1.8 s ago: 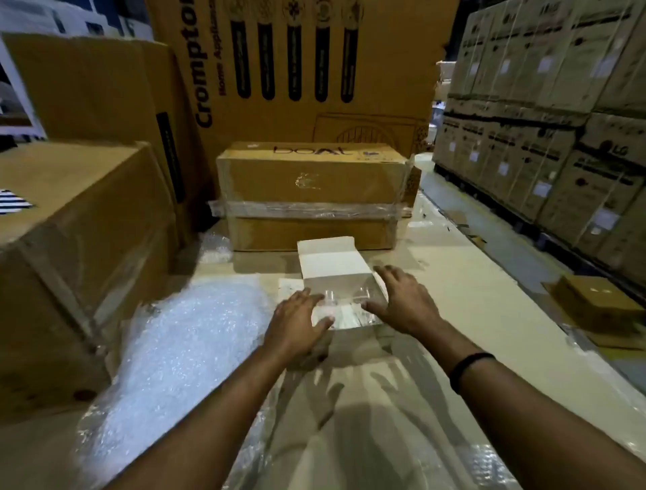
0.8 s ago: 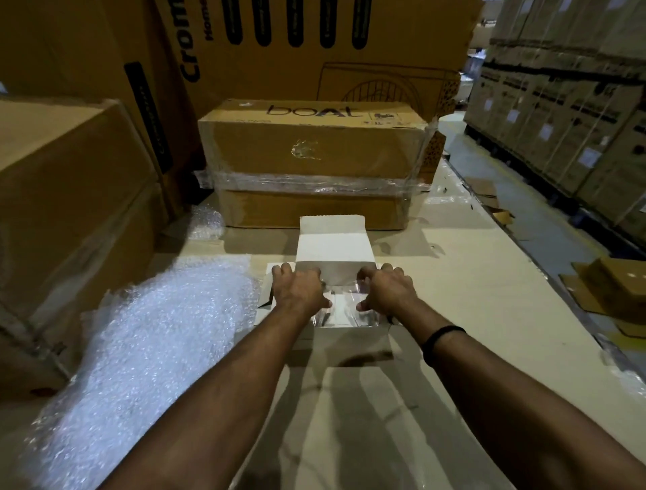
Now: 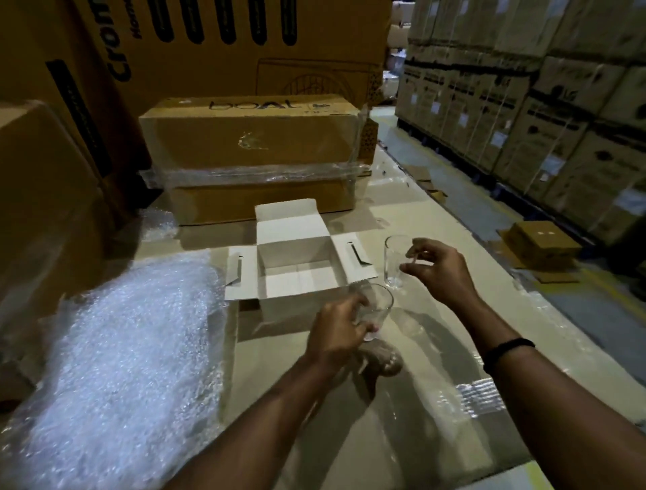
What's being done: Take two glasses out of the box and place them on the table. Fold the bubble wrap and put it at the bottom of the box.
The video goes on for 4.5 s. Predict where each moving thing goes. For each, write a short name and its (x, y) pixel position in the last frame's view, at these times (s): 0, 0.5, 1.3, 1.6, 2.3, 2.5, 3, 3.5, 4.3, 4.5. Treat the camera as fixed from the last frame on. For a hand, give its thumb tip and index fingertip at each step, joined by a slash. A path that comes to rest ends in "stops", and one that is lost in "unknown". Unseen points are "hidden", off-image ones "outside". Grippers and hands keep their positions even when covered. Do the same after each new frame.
clear drinking glass: (372, 309) (402, 293) stops
clear drinking glass: (398, 261) (412, 260) stops
large bubble wrap sheet: hidden hidden hidden hidden (144, 367) (149, 371) (222, 368) (330, 380) (359, 372) (348, 378)
left hand: (376, 325)/(372, 302) (406, 302)/(402, 283) (284, 317)/(276, 285) (234, 318)/(228, 292) (174, 352)/(167, 362) (153, 334)/(158, 349) (177, 331)/(181, 329) (327, 393)/(318, 358) (324, 381)/(312, 364) (277, 408)/(262, 392)
right hand: (401, 270)/(408, 259) (419, 268)/(423, 263) (324, 307)/(323, 276) (310, 310)/(311, 276) (262, 367)/(272, 334) (260, 368)/(270, 337) (259, 333)/(253, 344) (382, 344)/(393, 337) (403, 355)/(404, 336) (368, 387)/(363, 363)

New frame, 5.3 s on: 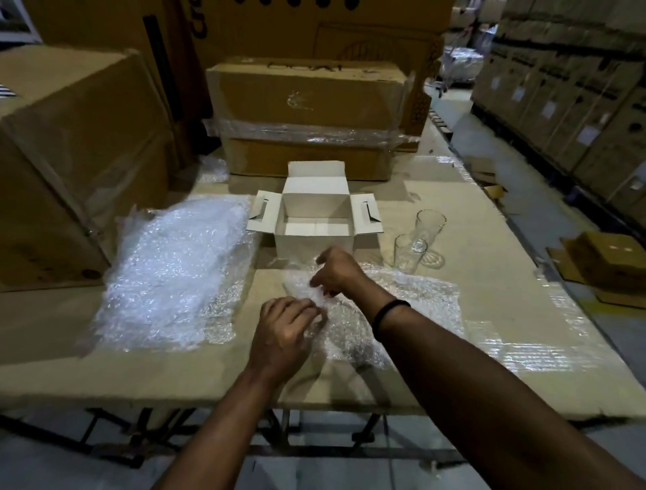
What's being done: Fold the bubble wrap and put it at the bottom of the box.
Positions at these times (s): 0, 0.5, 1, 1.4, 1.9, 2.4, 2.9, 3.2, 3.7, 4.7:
large bubble wrap sheet: (363, 313) (376, 310) (360, 315) (361, 315) (320, 325) (319, 330) (316, 314) (315, 315) (307, 300) (308, 232)
left hand: (310, 314)/(316, 305) (314, 343)/(333, 309) (319, 336)/(312, 281) (331, 294)/(324, 299) (285, 281)/(275, 279) (288, 270)/(283, 281) (286, 270)/(280, 255) (283, 295)/(265, 291) (272, 255)/(274, 247) (272, 195)/(256, 182)
right hand: (309, 284)/(321, 271) (422, 296)/(424, 280) (382, 309)/(403, 285) (378, 319)/(394, 304) (371, 306)/(369, 270) (370, 318)/(375, 314) (343, 314)/(360, 279) (321, 326)/(337, 292) (334, 274)/(358, 245) (346, 227)/(365, 197)

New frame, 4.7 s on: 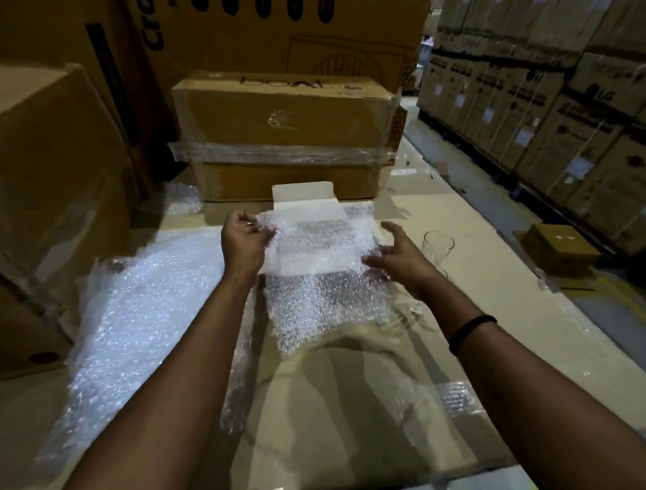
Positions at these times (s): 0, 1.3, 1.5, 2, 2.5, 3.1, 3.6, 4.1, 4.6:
large bubble wrap sheet: (321, 271) (318, 252) (318, 255) (320, 254) (322, 259) (317, 258) (319, 257) (308, 256) (301, 253)
left hand: (273, 232)/(256, 220) (300, 255)/(298, 247) (299, 251)/(302, 237) (305, 256)/(302, 246) (307, 268)/(306, 267) (302, 275)/(296, 252) (290, 269)/(281, 254) (296, 263)/(285, 241) (284, 266)/(274, 259)
right hand: (364, 263)/(377, 225) (344, 267)/(335, 240) (337, 251)/(330, 233) (332, 249)/(328, 233) (347, 274)/(345, 257) (327, 275)/(323, 241) (351, 272)/(352, 251) (326, 274)/(314, 243) (304, 273)/(290, 246)

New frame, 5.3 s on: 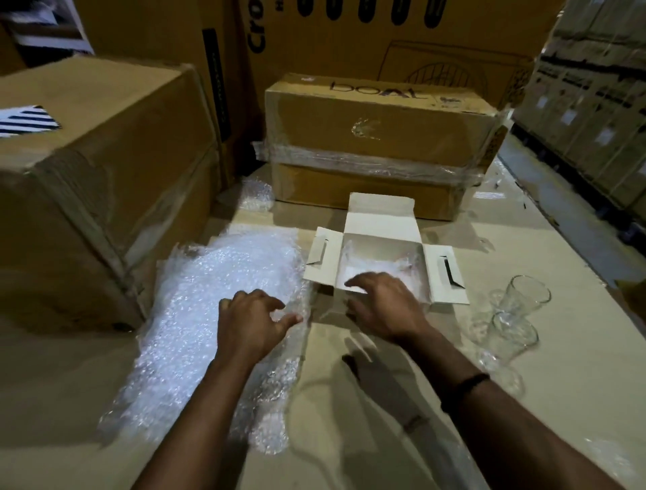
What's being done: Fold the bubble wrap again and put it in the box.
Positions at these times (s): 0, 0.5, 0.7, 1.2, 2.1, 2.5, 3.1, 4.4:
small bubble wrap sheet: hidden (233, 313) (231, 312) (228, 326) (240, 324) (280, 301) (385, 380) (424, 392)
left hand: (300, 312)/(281, 304) (247, 319)/(240, 307) (233, 315)/(242, 299) (232, 320)/(239, 315) (254, 378)/(277, 342) (275, 360)/(256, 331) (315, 370)/(302, 336) (386, 423)/(353, 369)
right hand: (346, 297)/(346, 283) (327, 359)/(332, 335) (326, 359)/(332, 336) (324, 359)/(330, 336) (296, 302)/(301, 301) (363, 298)/(359, 261) (479, 411)/(478, 378) (460, 369)/(450, 346)

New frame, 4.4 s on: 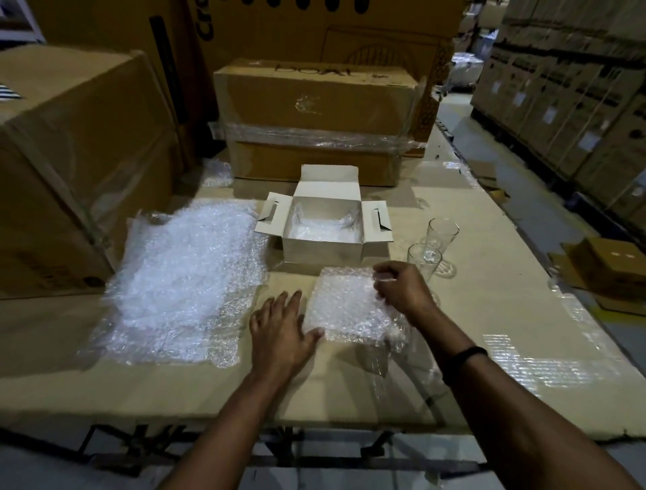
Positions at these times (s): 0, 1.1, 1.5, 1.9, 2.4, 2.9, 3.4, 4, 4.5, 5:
small bubble wrap sheet: (353, 306) (358, 315) (342, 306) (309, 278) (323, 216) (324, 222) (325, 234) stops
left hand: (321, 329)/(298, 297) (325, 294)/(310, 291) (311, 280)/(308, 272) (272, 239)/(275, 245) (285, 205)/(285, 200) (300, 215)/(299, 203) (303, 231)/(309, 219) (313, 229)/(305, 219) (309, 237)/(298, 224) (300, 237)/(297, 222)
right hand: (381, 286)/(374, 270) (384, 318)/(404, 311) (362, 314)/(388, 302) (344, 278)/(358, 272) (354, 205)/(358, 204) (349, 225)/(353, 202) (345, 235)/(337, 220) (340, 235)/(352, 224) (344, 240)/(345, 223) (346, 246)/(351, 229)

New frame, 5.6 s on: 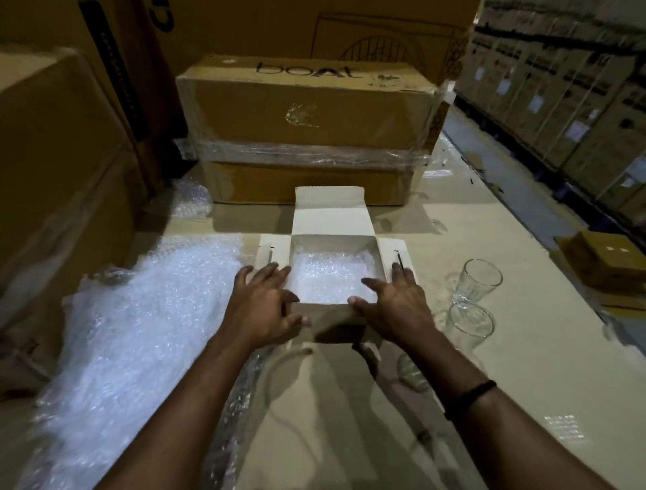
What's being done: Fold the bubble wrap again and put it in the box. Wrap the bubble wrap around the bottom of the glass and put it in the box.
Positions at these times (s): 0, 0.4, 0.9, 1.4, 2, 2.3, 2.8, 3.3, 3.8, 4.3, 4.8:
clear drinking glass: (466, 329) (466, 329) (466, 329) (466, 329) (477, 344) (440, 391) (319, 392) (314, 390) stops
clear drinking glass: (475, 282) (475, 282) (475, 282) (475, 282) (480, 291) (511, 334) (395, 382) (391, 390) stops
small white cardboard box: (333, 282) (334, 300) (336, 321) (343, 318) stops
left hand: (304, 315)/(292, 307) (291, 332)/(291, 338) (290, 360)/(295, 350) (457, 387)/(451, 344) (490, 356)/(476, 341) (441, 406)/(434, 392) (318, 407)/(318, 388) (192, 418)/(183, 396) (127, 404)/(139, 388) (192, 395)/(191, 365) (120, 398)/(129, 385)
right hand: (352, 297)/(364, 276) (360, 321)/(365, 302) (365, 353)/(377, 317) (515, 314)/(522, 295) (480, 300)/(485, 296) (515, 348)/(519, 335) (393, 398)/(397, 373) (326, 488)/(323, 452) (257, 489)/(265, 437) (257, 489)/(264, 437) (261, 484)/(262, 454)

